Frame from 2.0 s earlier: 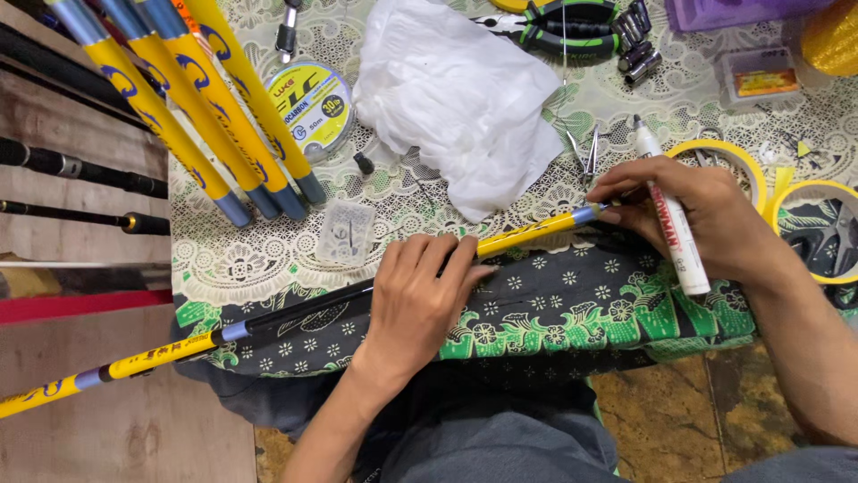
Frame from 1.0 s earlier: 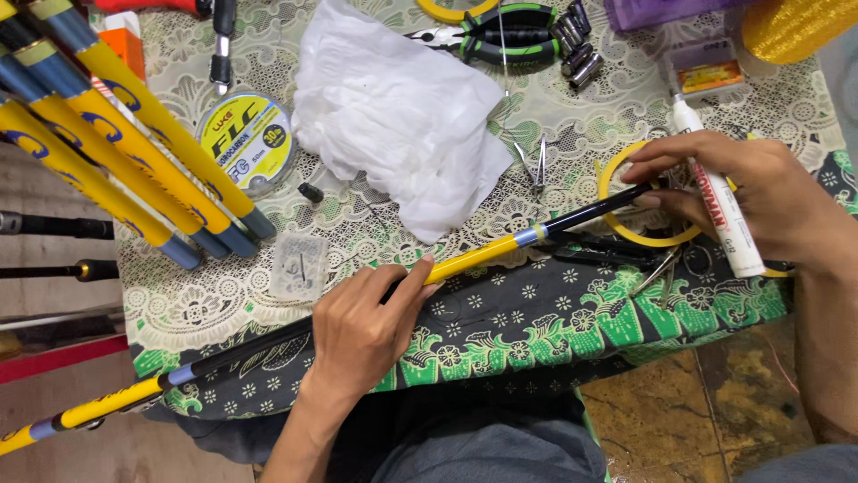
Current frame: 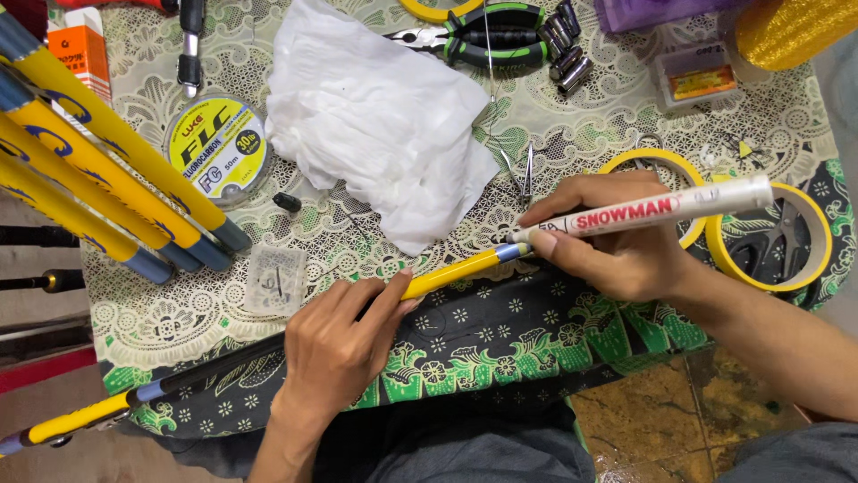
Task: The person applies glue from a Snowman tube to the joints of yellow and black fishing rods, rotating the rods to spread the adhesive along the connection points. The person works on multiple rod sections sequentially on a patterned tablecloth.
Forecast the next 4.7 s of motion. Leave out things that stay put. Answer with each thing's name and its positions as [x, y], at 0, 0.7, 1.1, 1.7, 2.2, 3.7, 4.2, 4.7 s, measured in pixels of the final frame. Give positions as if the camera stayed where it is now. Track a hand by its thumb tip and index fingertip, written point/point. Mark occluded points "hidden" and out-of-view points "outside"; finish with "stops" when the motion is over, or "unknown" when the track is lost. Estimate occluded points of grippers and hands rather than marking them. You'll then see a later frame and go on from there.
white Snowman marker tube: [643, 211] [632, 207] [632, 226] [641, 236] [636, 246] [625, 238] stops
right hand: [532, 236]/[524, 222] [530, 233]/[520, 224] [532, 245]/[520, 232] [537, 245]/[531, 236] [535, 247]/[523, 245] [528, 241]/[523, 246] [530, 235]/[524, 241] [532, 239]/[528, 247]

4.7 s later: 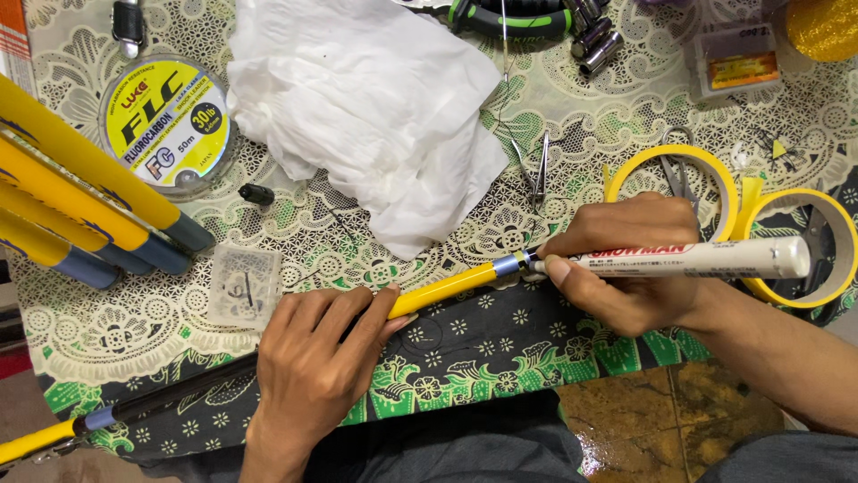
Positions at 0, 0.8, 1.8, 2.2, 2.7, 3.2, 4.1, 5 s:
yellow and black fishing rod: [410, 302] [409, 302] [409, 303] [410, 303] [410, 303] [411, 298] [424, 241] [427, 245]
white Snowman marker tube: [669, 262] [674, 263] [671, 263] [672, 261] [672, 258] [695, 212] [728, 104] [716, 152]
left hand: [405, 314]/[395, 287] [410, 316]/[391, 296] [408, 319]/[392, 297] [410, 318]/[391, 297] [409, 317]/[392, 299] [412, 312]/[392, 296] [427, 257]/[392, 254] [430, 259]/[402, 245]
right hand: [552, 256]/[544, 262] [551, 256]/[540, 256] [550, 255]/[542, 261] [552, 253]/[544, 260] [555, 252]/[545, 262] [571, 229]/[556, 232] [598, 137]/[580, 152] [579, 175]/[572, 188]

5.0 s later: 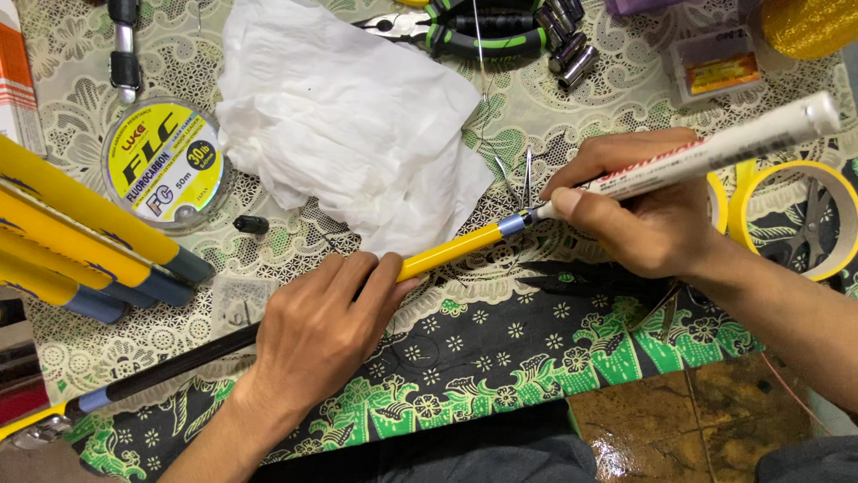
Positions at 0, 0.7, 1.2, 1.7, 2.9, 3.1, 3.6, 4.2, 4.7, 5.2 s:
yellow and black fishing rod: [413, 266] [413, 270] [412, 273] [418, 283] [413, 275] stops
white Snowman marker tube: [685, 162] [682, 182] [676, 174] [677, 173] [669, 191] [667, 194] [665, 202] [668, 199] stops
left hand: [417, 278]/[388, 267] [419, 286]/[391, 270] [419, 289]/[393, 272] [428, 298]/[402, 285] [416, 291]/[396, 270] stops
right hand: [554, 190]/[550, 203] [552, 200]/[545, 207] [553, 195]/[542, 205] [550, 198]/[541, 206] [547, 206]/[539, 213] [542, 207]/[537, 212] [544, 214]/[541, 221] [545, 204]/[536, 212] [549, 207]/[542, 217] [549, 208]/[548, 218]

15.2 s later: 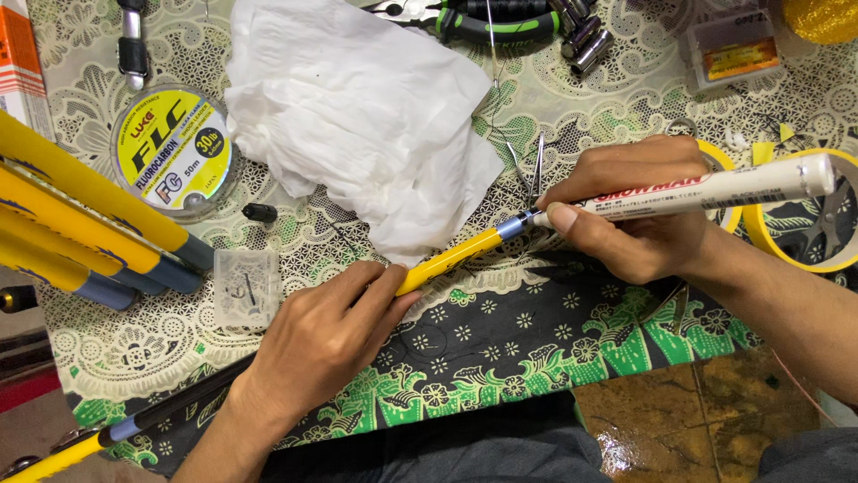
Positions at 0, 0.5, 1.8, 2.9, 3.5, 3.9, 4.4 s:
left hand: [414, 297]/[399, 275] [420, 296]/[397, 283] [418, 298]/[396, 284] [421, 298]/[393, 291] stops

